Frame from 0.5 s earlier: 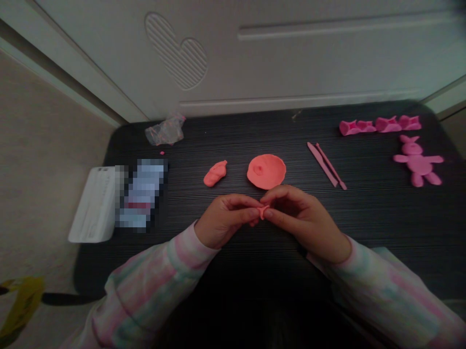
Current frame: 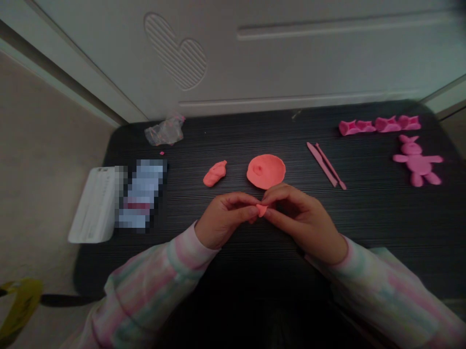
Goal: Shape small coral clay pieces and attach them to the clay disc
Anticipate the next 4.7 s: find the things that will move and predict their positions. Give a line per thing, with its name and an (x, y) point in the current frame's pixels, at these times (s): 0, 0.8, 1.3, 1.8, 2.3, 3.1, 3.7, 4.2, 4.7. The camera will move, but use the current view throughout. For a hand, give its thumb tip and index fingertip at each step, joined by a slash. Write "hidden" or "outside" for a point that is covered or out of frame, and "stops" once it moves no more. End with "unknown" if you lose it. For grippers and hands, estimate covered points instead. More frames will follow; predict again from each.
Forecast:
small folded coral clay piece: (261, 209) (260, 210) (260, 207) (272, 167) (263, 165) (266, 170) stops
coral clay lump: (215, 174) (215, 174) (215, 174) (215, 174) (214, 172) (243, 198) (247, 211) (245, 214) (216, 178)
small round coral clay piece: hidden hidden hidden hidden hidden hidden hidden (284, 212) (291, 199)
left hand: (261, 211)/(261, 206) (262, 209)/(262, 207) (259, 205)/(262, 201) (233, 186)/(238, 187) (209, 172)/(216, 175) (251, 210)/(250, 187) (261, 224)/(261, 212) (256, 223)/(257, 222) (225, 178)/(221, 172)
right hand: (262, 213)/(261, 208) (261, 213)/(260, 208) (262, 210)/(264, 212) (274, 169)/(273, 170) (268, 164)/(264, 163) (279, 200)/(274, 179) (264, 221)/(258, 216) (282, 209)/(285, 211) (289, 199)/(288, 199)

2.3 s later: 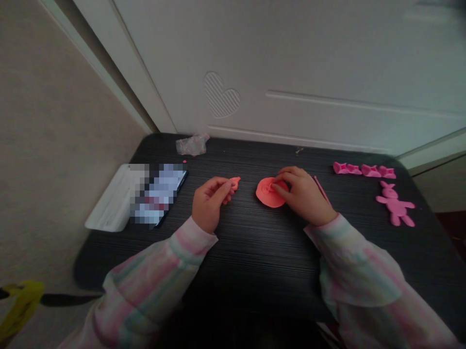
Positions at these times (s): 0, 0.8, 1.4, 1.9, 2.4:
coral clay lump: (231, 184) (251, 210) (254, 223) (252, 225) (228, 190)
small round coral clay piece: hidden hidden hidden (289, 225) (296, 214)
left hand: (230, 183)/(234, 186) (260, 220)/(260, 201) (268, 234)/(267, 225) (265, 232)/(264, 232) (238, 191)/(234, 186)
right hand: (275, 185)/(272, 184) (286, 214)/(283, 197) (270, 232)/(266, 227) (287, 222)/(290, 224) (294, 214)/(293, 215)

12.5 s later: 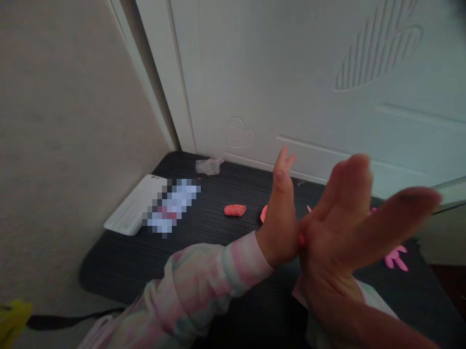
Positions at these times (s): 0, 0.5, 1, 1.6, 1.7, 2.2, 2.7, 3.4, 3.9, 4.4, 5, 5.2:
small round coral clay piece: (301, 240) (299, 238) (295, 218) (277, 198) (279, 202) (277, 201) (279, 201) (281, 202) (285, 204) stops
left hand: (272, 169)/(288, 146) (264, 170)/(288, 143) (267, 175)/(306, 170) (265, 170)/(299, 162) (265, 169)/(300, 162) (263, 167)/(303, 157) (253, 158)/(296, 141) (257, 160)/(317, 150) (256, 158)/(323, 145) (254, 159)/(326, 146) (254, 155)/(326, 141) (251, 154)/(317, 138)

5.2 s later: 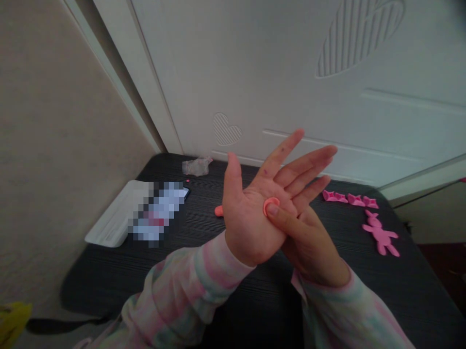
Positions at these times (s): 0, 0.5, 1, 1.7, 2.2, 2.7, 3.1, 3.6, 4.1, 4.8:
small round coral clay piece: (272, 207) (273, 207) (271, 206) (270, 207) (268, 208) (262, 201) (282, 220) (265, 237) (258, 235) (263, 237)
left hand: (229, 154)/(299, 131) (233, 153)/(308, 131) (234, 157)/(302, 137) (234, 158)/(314, 147) (255, 163)/(318, 152) (225, 152)/(288, 127) (240, 170)/(292, 148) (261, 241)/(261, 232) (258, 236)/(252, 228) (256, 249)/(267, 240)
right hand: (270, 204)/(258, 181) (281, 202)/(265, 187) (274, 201)/(260, 180) (268, 202)/(257, 185) (265, 204)/(259, 182) (295, 198)/(289, 169) (289, 221)/(286, 217) (267, 240)/(264, 238) (269, 247)/(260, 237) (268, 248)/(263, 242)

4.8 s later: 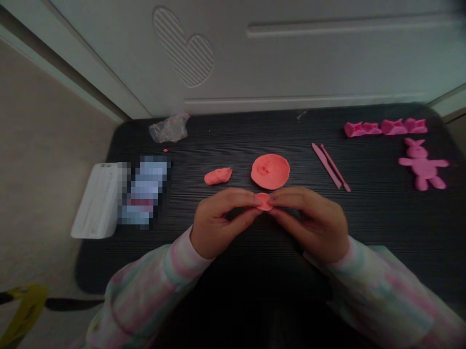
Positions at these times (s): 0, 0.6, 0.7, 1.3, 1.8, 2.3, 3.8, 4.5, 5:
left hand: (257, 216)/(269, 204) (261, 213)/(263, 206) (260, 212)/(262, 206) (262, 211)/(255, 200) (262, 212)/(253, 200) (260, 210)/(253, 201) (256, 202)/(257, 198) (259, 202)/(262, 198) (258, 202)/(262, 200)
right hand: (272, 212)/(263, 208) (267, 213)/(269, 209) (266, 212)/(269, 209) (268, 212)/(270, 211) (268, 213)/(273, 201) (265, 214)/(260, 203) (277, 197)/(270, 192) (269, 205)/(266, 198) (269, 206)/(264, 196)

